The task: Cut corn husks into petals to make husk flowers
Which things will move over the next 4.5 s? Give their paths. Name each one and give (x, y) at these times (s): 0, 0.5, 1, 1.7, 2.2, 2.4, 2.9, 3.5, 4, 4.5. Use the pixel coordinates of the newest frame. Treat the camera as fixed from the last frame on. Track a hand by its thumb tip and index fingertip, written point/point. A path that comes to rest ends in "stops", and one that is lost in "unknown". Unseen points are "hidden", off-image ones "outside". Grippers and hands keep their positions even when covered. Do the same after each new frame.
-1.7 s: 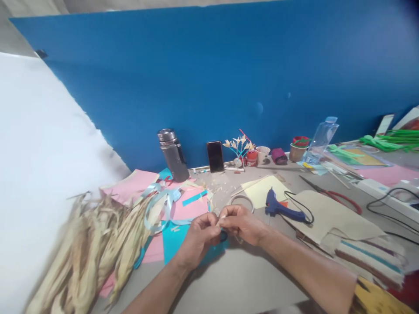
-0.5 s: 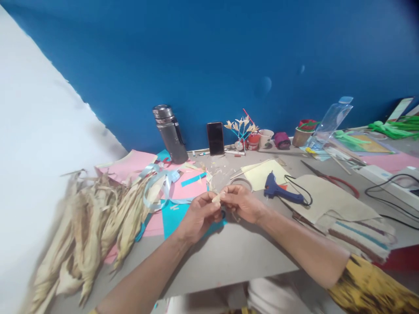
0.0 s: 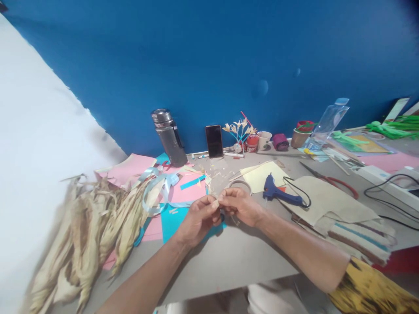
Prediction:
small corn husk petal: (217, 201) (217, 202) (219, 209) (213, 193) (217, 195) (232, 172) (235, 163) (230, 168) stops
left hand: (218, 203)/(214, 210) (219, 205)/(215, 210) (220, 211)/(216, 215) (216, 201)/(212, 201) (218, 202)/(216, 205) (216, 202)/(214, 204) (219, 208)/(219, 210) (218, 210)/(220, 213) (208, 285)/(216, 293) (192, 256)/(200, 260)
right hand: (218, 200)/(224, 205) (217, 201)/(222, 203) (223, 202)/(226, 200) (224, 186)/(229, 191) (218, 197)/(222, 199) (230, 178)/(233, 181) (234, 163)/(237, 163) (243, 153)/(245, 159) (283, 243)/(282, 259) (263, 247)/(261, 247)

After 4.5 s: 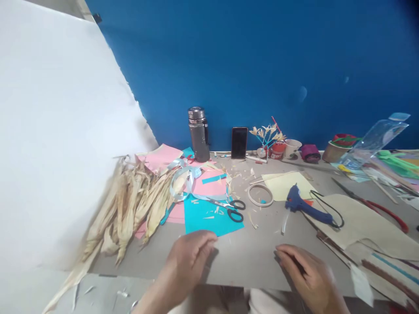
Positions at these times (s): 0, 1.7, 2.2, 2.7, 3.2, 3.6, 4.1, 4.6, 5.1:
wide dried corn husk: hidden (140, 155) (244, 201) (238, 200) (245, 200) (247, 206) (246, 207) (243, 200) (241, 189)
left hand: (212, 244)/(219, 250) (107, 153)/(102, 134) (230, 171)/(228, 163) (234, 180)/(235, 186) (249, 192)/(247, 195) (249, 200)/(248, 201) (247, 200)/(248, 199) (242, 192)/(244, 192) (243, 189)/(243, 191)
right hand: (282, 255)/(279, 254) (282, 248)/(278, 253) (246, 195)/(242, 194) (241, 189)/(243, 196) (246, 185)/(247, 194) (252, 188)/(250, 197) (254, 195)/(253, 195) (254, 194)/(254, 195) (246, 187)/(246, 193)

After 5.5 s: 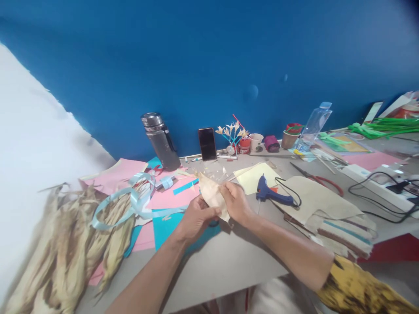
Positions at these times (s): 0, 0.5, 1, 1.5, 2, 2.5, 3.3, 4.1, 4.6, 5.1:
black-handled scissors: (213, 223) (213, 223) (213, 223) (213, 223) (213, 223) (213, 223) (205, 215) (221, 176) (218, 195) (217, 197)
wide dried corn husk: (213, 195) (215, 195) (215, 196) (218, 195) (218, 195) (222, 191) (175, 175) (186, 183) (194, 187) (198, 191)
left hand: (225, 210)/(221, 201) (217, 207)/(217, 198) (215, 200)/(213, 204) (211, 196)/(214, 202) (215, 213)/(217, 207) (212, 199)/(214, 198) (182, 182)/(178, 182) (186, 192)/(187, 184) (191, 188)/(190, 189) (194, 193)/(188, 201)
right hand: (219, 185)/(223, 196) (222, 184)/(223, 193) (216, 190)/(219, 199) (219, 186)/(220, 193) (220, 185)/(220, 193) (220, 184)/(222, 193) (213, 210)/(214, 209) (221, 184)/(220, 184) (215, 207)/(217, 205) (216, 212)/(224, 209)

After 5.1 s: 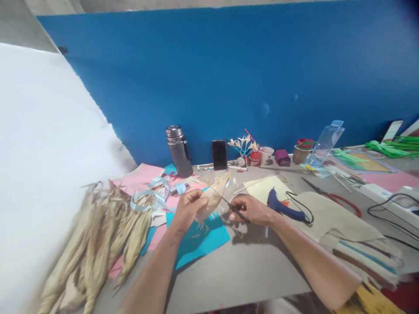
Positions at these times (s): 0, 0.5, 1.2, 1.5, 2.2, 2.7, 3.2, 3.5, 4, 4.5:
black-handled scissors: (229, 204) (229, 208) (226, 214) (241, 188) (240, 191) (242, 186) (224, 208) (226, 208) (227, 208) (228, 203)
wide dried corn husk: (212, 197) (210, 206) (208, 214) (215, 222) stops
pointed corn husk piece: hidden (226, 185) (213, 186) (215, 184) (229, 201) (226, 197) (209, 186) (210, 187) (212, 189) (220, 205)
left hand: (208, 199)/(202, 206) (210, 203)/(203, 208) (216, 197)/(214, 200) (218, 190)/(212, 194) (234, 205)/(234, 205) (228, 201)/(224, 205) (214, 192)/(207, 194) (217, 193)/(211, 196) (220, 198)/(214, 199) (223, 208)/(216, 209)
right hand: (228, 220)/(234, 217) (228, 221)/(238, 220) (225, 228)/(241, 225) (233, 200)/(229, 195) (232, 208)/(233, 201) (232, 198)/(235, 198) (224, 220)/(227, 227) (222, 219)/(234, 226) (220, 222)/(234, 226) (222, 216)/(236, 222)

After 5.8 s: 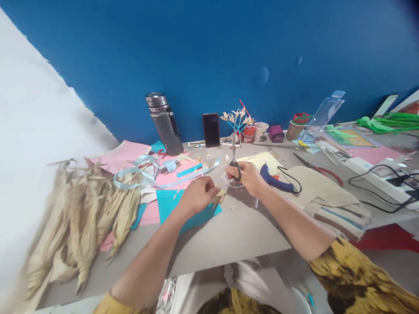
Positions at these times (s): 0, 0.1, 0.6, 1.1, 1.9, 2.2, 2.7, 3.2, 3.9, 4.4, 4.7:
black-handled scissors: (234, 160) (231, 163) (230, 165) (230, 164) (229, 168) (227, 171) (232, 166) (234, 165) (236, 162) (214, 183) (214, 184)
pointed corn husk piece: hidden hidden hidden (220, 174) (214, 177) (218, 183) (216, 179) (216, 176) (224, 179) (200, 164) (200, 166)
left hand: (219, 190)/(213, 194) (221, 196)/(217, 195) (220, 195)/(223, 199) (217, 179)/(219, 181) (217, 174)/(212, 182) (224, 182)/(217, 186) (204, 166)/(206, 175) (219, 176)/(219, 183) (225, 182)/(219, 185) (200, 166)/(195, 171) (205, 169)/(199, 176)
right hand: (224, 168)/(230, 178) (223, 170)/(229, 179) (222, 172)/(228, 180) (221, 180)/(223, 177) (217, 185)/(222, 181) (219, 188)/(221, 183) (225, 186)/(226, 181) (221, 183)/(225, 178) (224, 176)/(226, 173) (209, 198)/(213, 197) (209, 196)/(219, 201)

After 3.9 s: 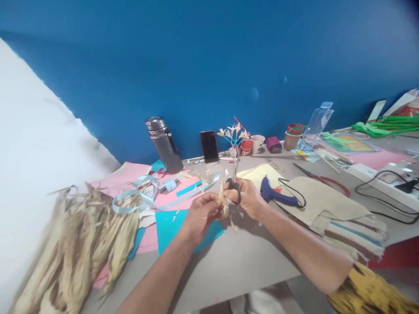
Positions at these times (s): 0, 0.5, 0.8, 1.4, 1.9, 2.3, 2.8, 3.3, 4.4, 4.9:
black-handled scissors: (234, 179) (213, 203) (213, 204) (214, 205) (214, 204) (215, 204) (215, 205) (230, 188) (216, 204) (229, 187)
pointed corn husk piece: (223, 197) (198, 184) (198, 185) (198, 185) (199, 189) (198, 189) (202, 193) (211, 193) (200, 187) (208, 193)
left hand: (224, 201)/(219, 204) (198, 186)/(194, 191) (203, 189)/(197, 196) (202, 194)/(199, 199) (203, 196)/(198, 200) (201, 195)/(195, 200) (205, 200)/(200, 203) (214, 197)/(210, 203) (203, 192)/(198, 198) (210, 193)/(207, 199)
right hand: (224, 194)/(226, 191) (209, 219)/(214, 218) (208, 217)/(220, 221) (214, 216)/(219, 227) (212, 217)/(223, 226) (215, 215)/(220, 226) (213, 218)/(223, 227) (216, 202)/(219, 196) (211, 217)/(223, 226) (215, 201)/(218, 197)

